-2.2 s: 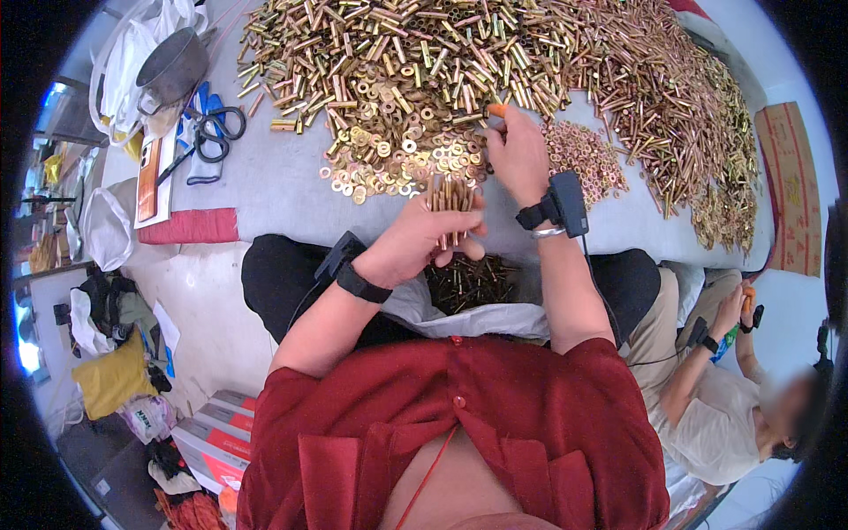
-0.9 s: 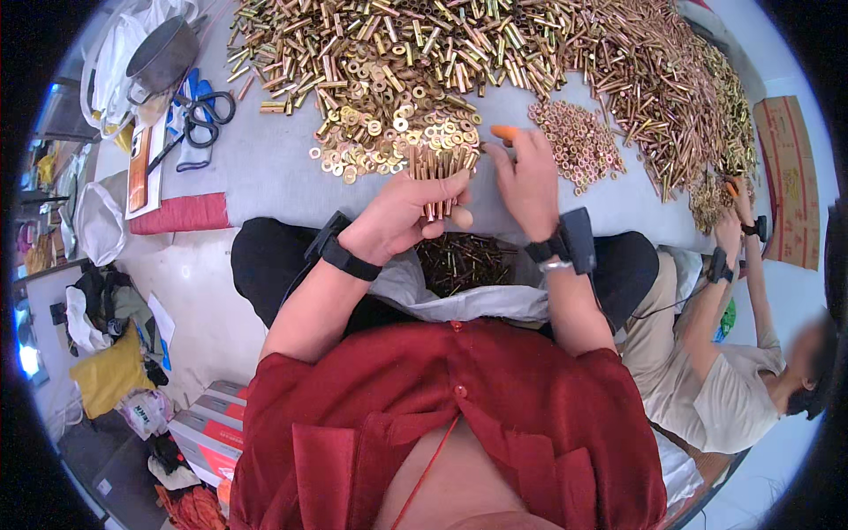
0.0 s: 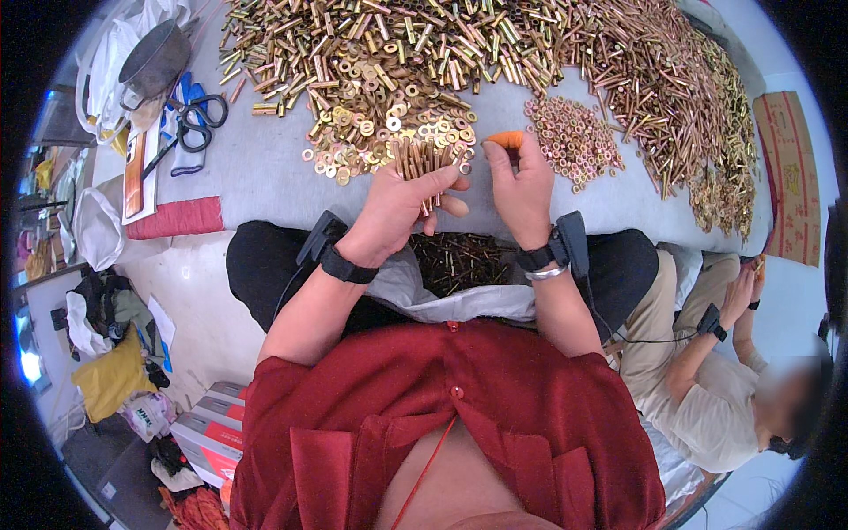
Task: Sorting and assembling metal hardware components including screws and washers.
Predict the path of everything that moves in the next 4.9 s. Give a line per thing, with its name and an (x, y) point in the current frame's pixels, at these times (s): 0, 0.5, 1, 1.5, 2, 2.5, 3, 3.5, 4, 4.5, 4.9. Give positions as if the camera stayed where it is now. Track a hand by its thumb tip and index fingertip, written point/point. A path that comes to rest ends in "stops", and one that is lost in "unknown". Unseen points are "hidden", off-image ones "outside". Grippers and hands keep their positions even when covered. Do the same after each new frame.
bundle of brass-colored bolts: (421, 170) (424, 172) (423, 167) (433, 174) (435, 174) (425, 169) (441, 184) (431, 183) (426, 176) stops
left hand: (452, 169)/(456, 161) (455, 173)/(458, 165) (453, 174)/(450, 163) (461, 187)/(455, 175) (465, 184)/(460, 170) (455, 170)/(459, 161) (470, 195)/(470, 187) (460, 192)/(462, 184) (458, 179)/(457, 179) stops
right hand: (486, 148)/(490, 145) (493, 174)/(499, 160) (501, 150)/(504, 142) (478, 172)/(474, 156) (482, 160)/(482, 157) (546, 149)/(479, 160) (466, 104)/(465, 84) (493, 168)/(476, 153) (480, 166)/(489, 157) (477, 168)/(479, 166) (510, 168)/(520, 163)

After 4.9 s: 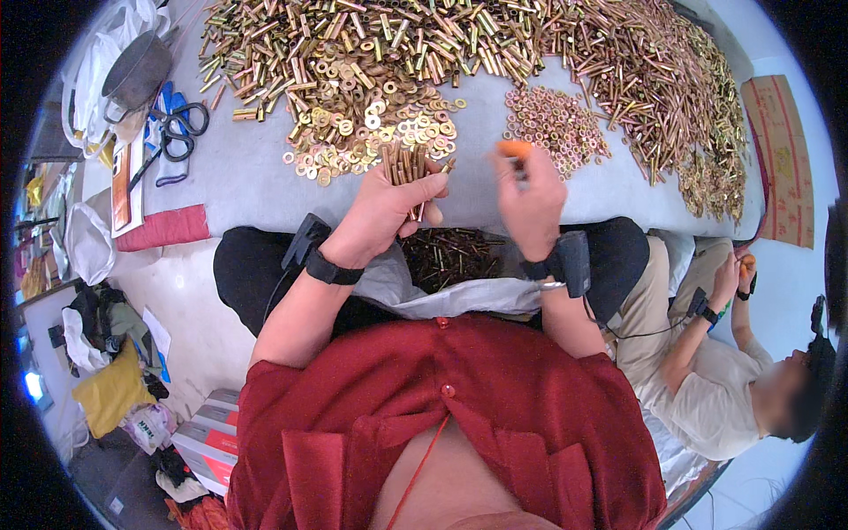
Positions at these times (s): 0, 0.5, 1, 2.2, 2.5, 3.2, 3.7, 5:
bundle of brass-colored bolts: (408, 172) (411, 169) (425, 179) (408, 172) (403, 171) (418, 181) (401, 166) (406, 162)
left hand: (443, 176)/(440, 174) (443, 183)/(436, 176) (450, 189)/(442, 179) (433, 175)/(440, 164) (430, 169)/(441, 159) (447, 188)/(448, 186) (429, 161)/(433, 160) (435, 173)/(428, 165)
right hand: (493, 161)/(504, 156) (472, 166)/(477, 160) (466, 178)/(474, 167) (479, 81)/(479, 59) (478, 144)/(469, 122) (483, 179)/(470, 166) (469, 107)/(471, 99) (467, 154)/(466, 140)

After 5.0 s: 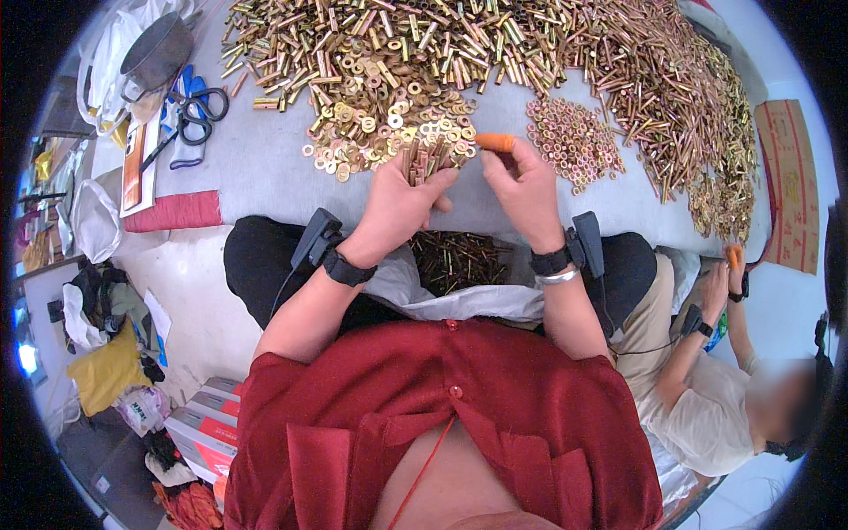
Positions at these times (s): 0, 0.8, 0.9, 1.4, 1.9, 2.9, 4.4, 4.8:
bundle of brass-colored bolts: (425, 163) (431, 164) (424, 161) (451, 195) (424, 169) (425, 166) (422, 163) (430, 166)
left hand: (454, 176)/(447, 167) (465, 177)/(462, 171) (458, 170)/(458, 165) (478, 210)/(472, 199) (457, 171)/(458, 170) (454, 167)/(459, 167) (451, 167)/(452, 159) (457, 174)/(457, 165)
right hand: (486, 160)/(486, 145) (523, 152)/(476, 147) (546, 155)/(481, 156) (490, 106)/(500, 101) (495, 105)/(500, 87) (484, 121)/(481, 112) (518, 142)/(512, 126) (480, 159)/(480, 136)

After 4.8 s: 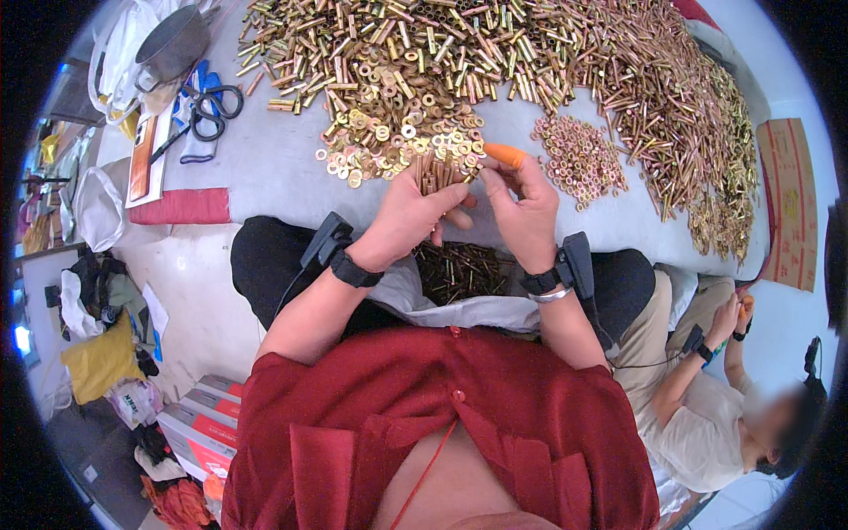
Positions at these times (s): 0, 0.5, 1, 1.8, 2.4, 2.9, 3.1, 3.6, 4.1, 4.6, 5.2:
bundle of brass-colored bolts: (439, 178) (443, 179) (435, 176) (452, 203) (434, 173) (435, 183) (438, 183) (428, 174) (436, 182) (432, 174) (448, 191)
left hand: (465, 187)/(465, 177) (465, 191)/(459, 183) (472, 189)/(470, 184) (482, 214)/(483, 215) (461, 182)/(461, 172) (467, 196)/(465, 191) (470, 193)/(469, 191) (456, 178)/(460, 172) (462, 187)/(468, 181) (460, 181)/(460, 175) (474, 200)/(468, 192)
right hand: (488, 173)/(489, 150) (482, 179)/(478, 156) (539, 159)/(485, 174) (478, 94)/(493, 86) (507, 143)/(514, 132) (500, 186)/(489, 169) (491, 201)/(487, 182) (484, 168)/(495, 164) (478, 192)/(481, 178) (534, 157)/(543, 152) (491, 193)/(490, 179)

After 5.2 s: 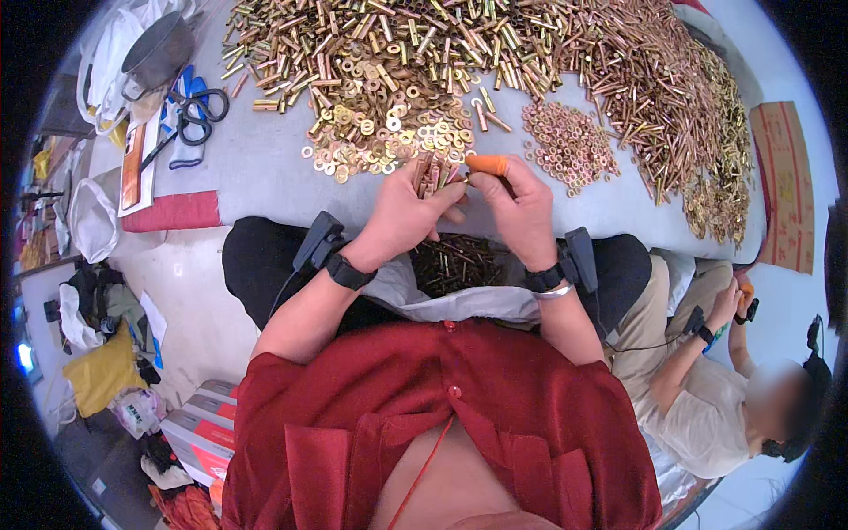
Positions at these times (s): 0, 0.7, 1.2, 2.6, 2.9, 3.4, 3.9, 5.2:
bundle of brass-colored bolts: (435, 178) (445, 175) (452, 180) (440, 184) (436, 177) (436, 183) (432, 180) (415, 165)
brass-colored metal sleeve: (498, 122) (498, 122) (498, 122) (498, 122) (501, 120) (468, 175) (468, 193) hidden
left hand: (461, 185)/(454, 178) (469, 185)/(461, 175) (472, 188)/(461, 178) (469, 193)/(463, 189) (466, 189)/(460, 186) (467, 201)/(459, 198) (467, 192)/(460, 197) (446, 165)/(450, 164)
right hand: (477, 178)/(476, 164) (484, 177)/(488, 165) (488, 180)/(493, 170) (511, 140)/(509, 134) (506, 133)/(506, 116) (496, 179)/(481, 162) (501, 193)/(487, 178) (517, 152)/(523, 140)

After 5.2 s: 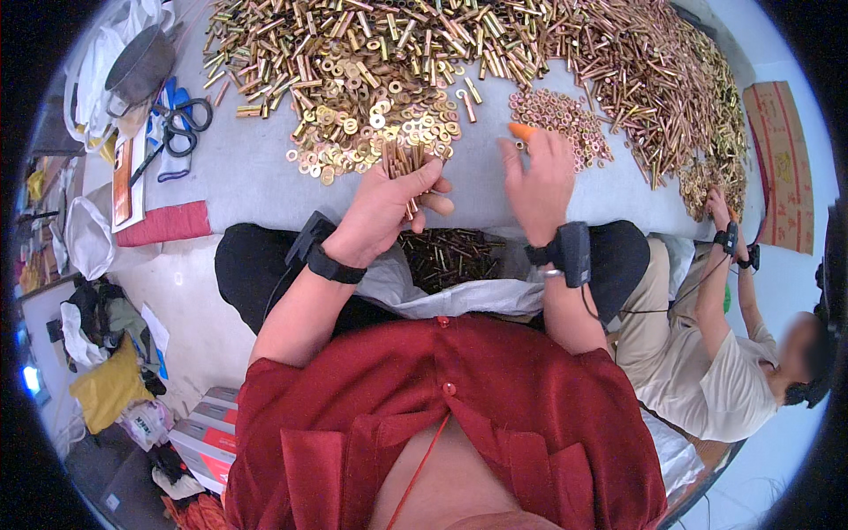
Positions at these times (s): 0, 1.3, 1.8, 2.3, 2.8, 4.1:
bundle of brass-colored bolts: (404, 166) (432, 172) (434, 172) (406, 162) (440, 192) (404, 161)
left hand: (436, 163)/(440, 162) (457, 182)/(449, 175) (461, 181)/(448, 169) (440, 163)/(442, 160) (465, 195)/(461, 192) (435, 163)/(438, 160)
right hand: (509, 146)/(515, 134) (478, 173)/(472, 158) (476, 161)/(472, 151) (530, 140)/(461, 140) (479, 119)/(484, 118) (470, 136)/(482, 133)

